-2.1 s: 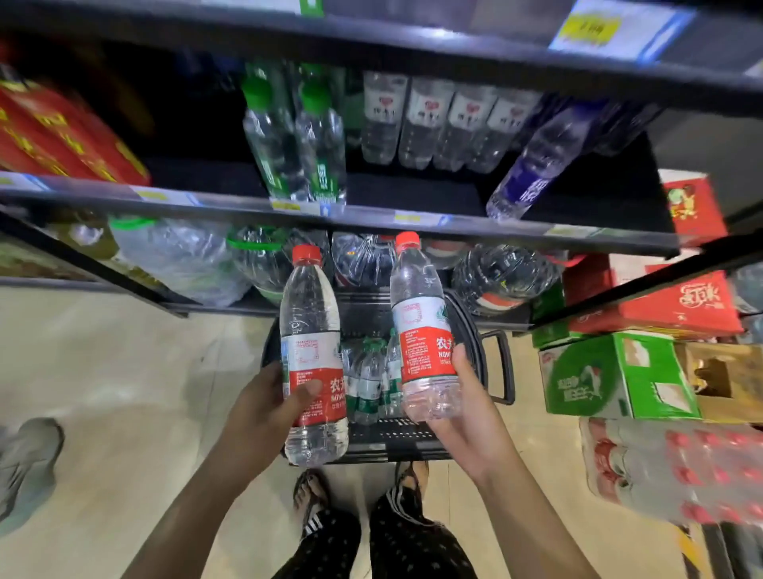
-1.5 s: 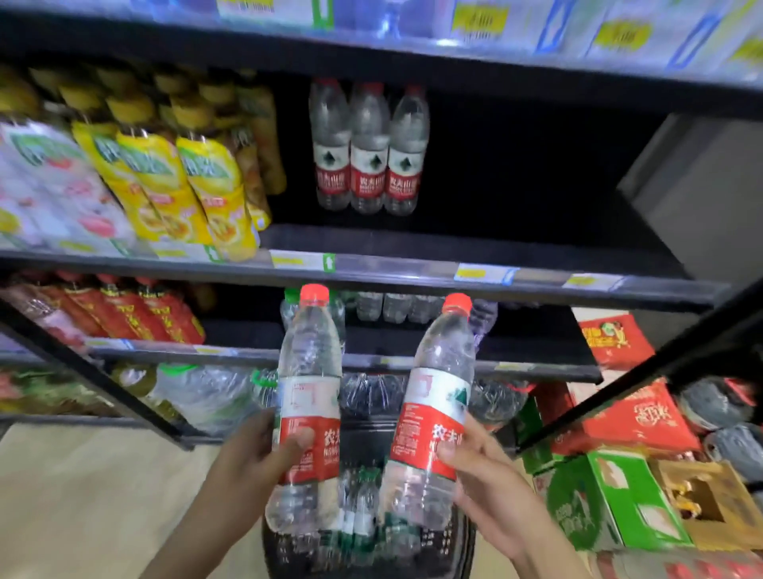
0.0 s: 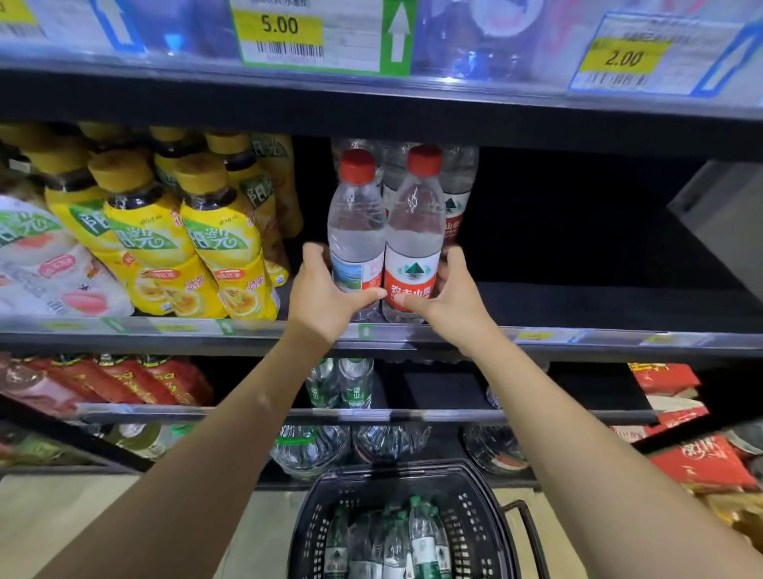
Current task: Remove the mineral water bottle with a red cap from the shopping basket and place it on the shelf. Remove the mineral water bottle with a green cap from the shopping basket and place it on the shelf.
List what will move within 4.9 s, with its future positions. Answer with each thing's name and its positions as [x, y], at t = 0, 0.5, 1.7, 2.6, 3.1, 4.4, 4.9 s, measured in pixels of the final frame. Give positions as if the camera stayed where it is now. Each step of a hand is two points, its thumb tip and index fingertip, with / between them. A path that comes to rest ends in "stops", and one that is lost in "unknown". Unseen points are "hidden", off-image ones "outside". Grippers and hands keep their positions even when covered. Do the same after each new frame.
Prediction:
red-capped water bottle: [356, 235] [350, 236] [350, 231] [358, 216] [359, 208] stops
red-capped water bottle: [415, 235] [419, 242] [411, 231] [409, 218] [408, 211] stops
left hand: [383, 288]/[335, 257] [385, 279]/[331, 254] [361, 282]/[328, 250] [365, 254]/[341, 221] [367, 357]/[321, 310] outside/[369, 564] [402, 576]/[381, 562]
right hand: [391, 297]/[422, 257] [399, 304]/[427, 258] [396, 282]/[424, 266] [399, 259]/[419, 271] [442, 350]/[476, 304] outside/[437, 570] [418, 572]/[427, 562]

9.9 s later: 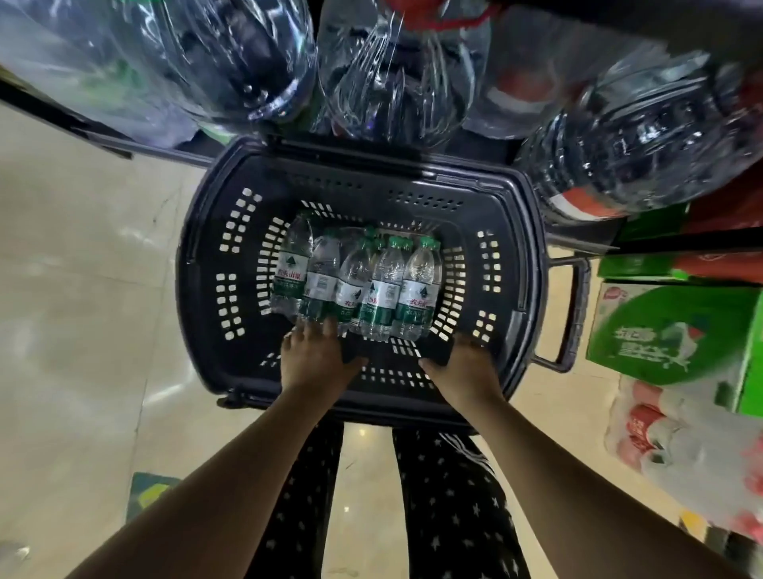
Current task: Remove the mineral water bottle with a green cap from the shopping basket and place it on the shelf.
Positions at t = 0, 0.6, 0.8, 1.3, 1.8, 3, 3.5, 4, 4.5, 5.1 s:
green-capped water bottle: [384, 289] [387, 281] [386, 289] [365, 299] hidden hidden hidden hidden hidden hidden
green-capped water bottle: [417, 288] [415, 284] [415, 287] [430, 303] hidden hidden hidden hidden hidden hidden
left hand: [367, 356]/[326, 309] [392, 314]/[370, 291] [396, 313]/[373, 296] [386, 340]/[346, 305] unknown
right hand: [421, 356]/[453, 346] [396, 312]/[413, 311] [393, 309]/[412, 307] [408, 366]/[430, 331] unknown

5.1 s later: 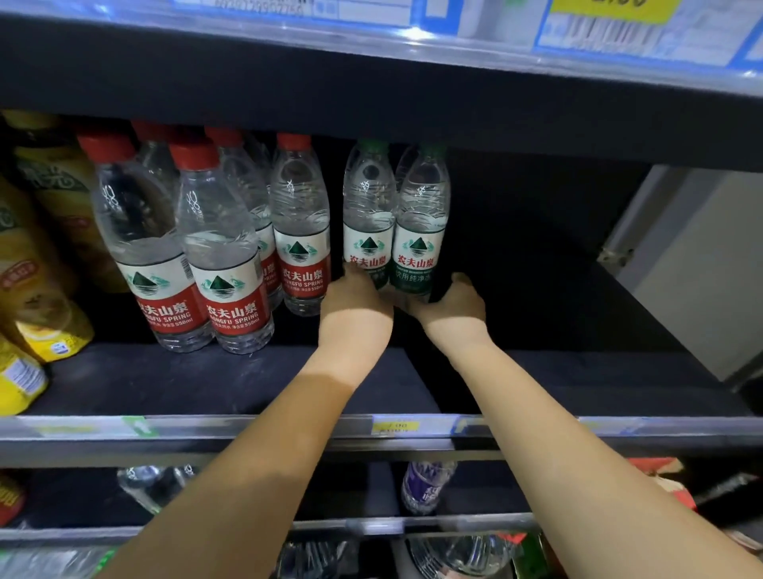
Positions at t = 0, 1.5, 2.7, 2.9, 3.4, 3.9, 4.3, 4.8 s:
green-capped water bottle: [370, 221] hidden hidden hidden hidden hidden [359, 243] [359, 243]
green-capped water bottle: hidden outside outside outside outside outside outside [590, 551]
left hand: [386, 289]/[357, 276] outside outside outside outside outside outside [47, 533]/outside
right hand: [396, 296]/[441, 281] outside outside outside outside outside outside [576, 451]/[630, 428]

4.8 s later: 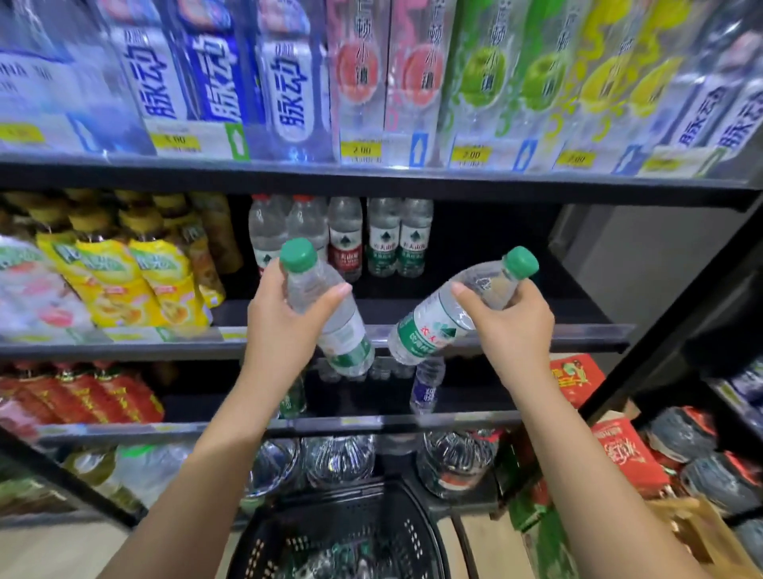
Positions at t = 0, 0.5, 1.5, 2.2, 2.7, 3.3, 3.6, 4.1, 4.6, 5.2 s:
green-capped water bottle: [329, 310] [354, 269] [359, 278] [382, 250] [380, 230] [382, 230] [384, 246] stops
green-capped water bottle: [459, 308] [439, 277] [420, 279] [421, 248] [417, 231] [419, 233] [416, 245] stops
left hand: [347, 284]/[322, 262] [389, 250]/[358, 228] [374, 311]/[348, 288] [394, 265]/[375, 255] [391, 251]/[367, 247] [401, 252]/[375, 247] [383, 281]/[370, 284] [344, 520]/[310, 495] outside outside
right hand: [457, 286]/[481, 287] [426, 260]/[459, 248] [407, 304]/[430, 291] [406, 268]/[429, 260] [402, 253]/[424, 245] [405, 253]/[427, 246] [412, 269]/[447, 254] [415, 509]/[444, 468] outside outside

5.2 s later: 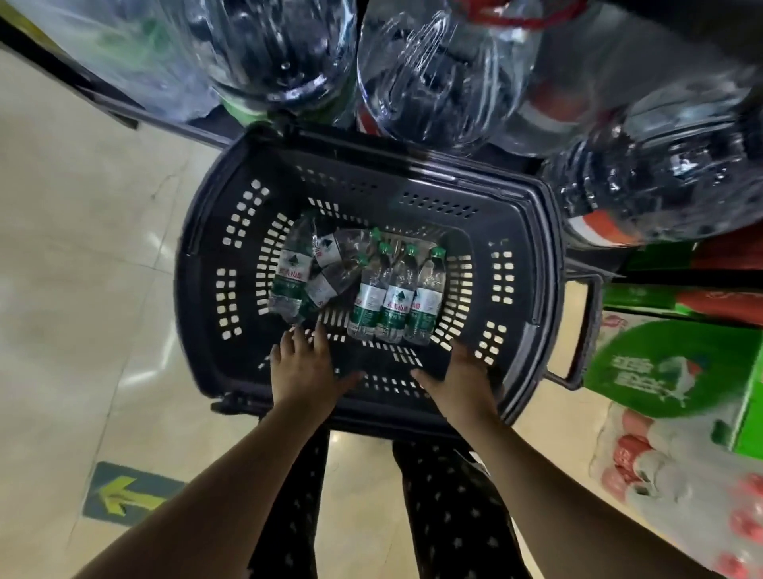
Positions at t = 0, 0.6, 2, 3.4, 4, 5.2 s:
green-capped water bottle: [371, 294] [374, 289] [356, 397] hidden hidden hidden
green-capped water bottle: [398, 296] [399, 294] [639, 348] hidden hidden hidden
left hand: [364, 366]/[315, 315] [380, 295]/[367, 288] [415, 341]/[421, 338] unknown
right hand: [412, 367]/[453, 339] [395, 268]/[420, 254] [629, 230]/[670, 190] unknown

